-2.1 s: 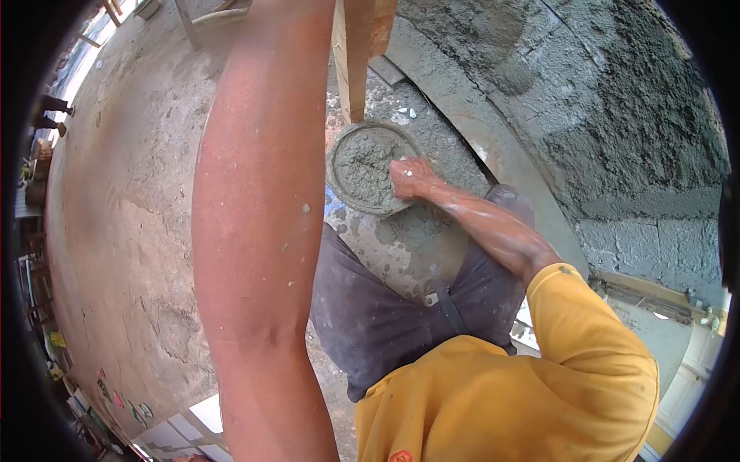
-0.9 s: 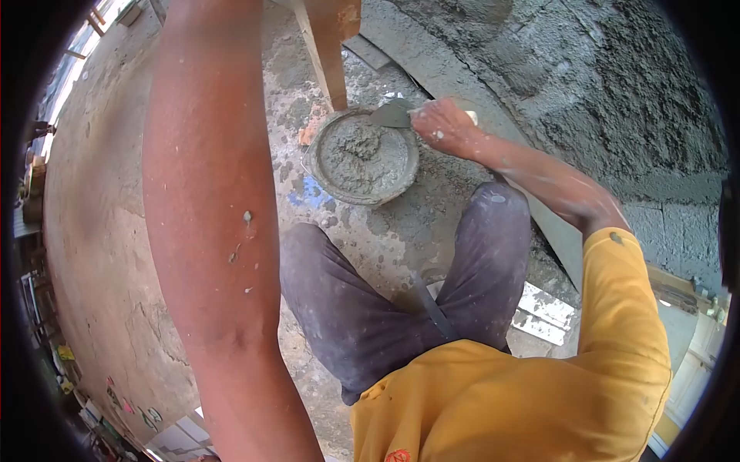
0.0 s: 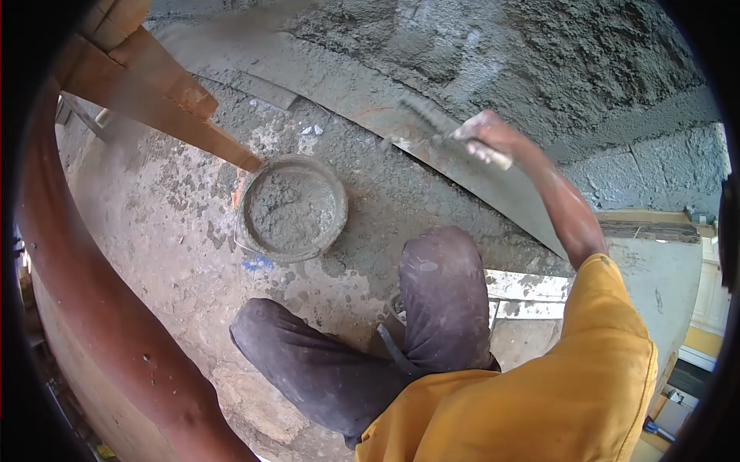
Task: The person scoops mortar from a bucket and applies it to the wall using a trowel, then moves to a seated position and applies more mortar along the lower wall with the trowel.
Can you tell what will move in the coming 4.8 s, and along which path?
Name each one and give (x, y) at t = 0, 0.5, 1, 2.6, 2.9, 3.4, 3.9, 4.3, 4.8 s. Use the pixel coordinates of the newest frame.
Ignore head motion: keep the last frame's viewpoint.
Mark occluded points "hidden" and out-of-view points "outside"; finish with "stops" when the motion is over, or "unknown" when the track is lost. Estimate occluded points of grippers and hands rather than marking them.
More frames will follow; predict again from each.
metal trowel with pale handle: (449, 128) (390, 166) (320, 214) (337, 230) (528, 62) (417, 131) (317, 208) (460, 42) (393, 107)

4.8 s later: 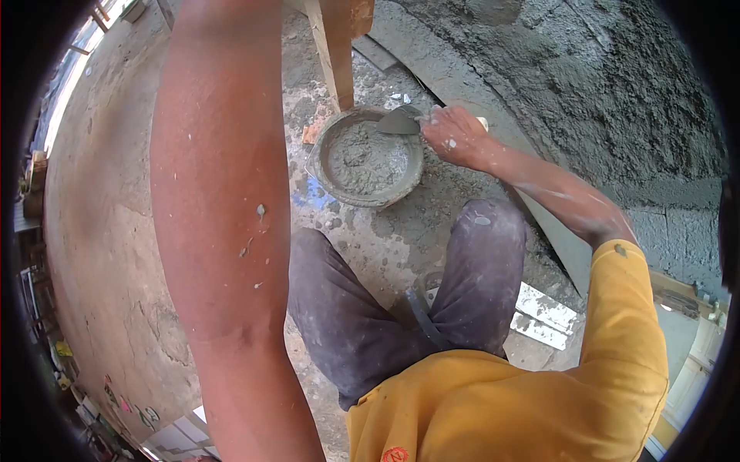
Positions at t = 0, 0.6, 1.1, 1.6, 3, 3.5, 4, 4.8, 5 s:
metal trowel with pale handle: (504, 101) (413, 150) (604, 42) (431, 137) hidden (413, 158) (432, 137) (471, 93) (504, 96)

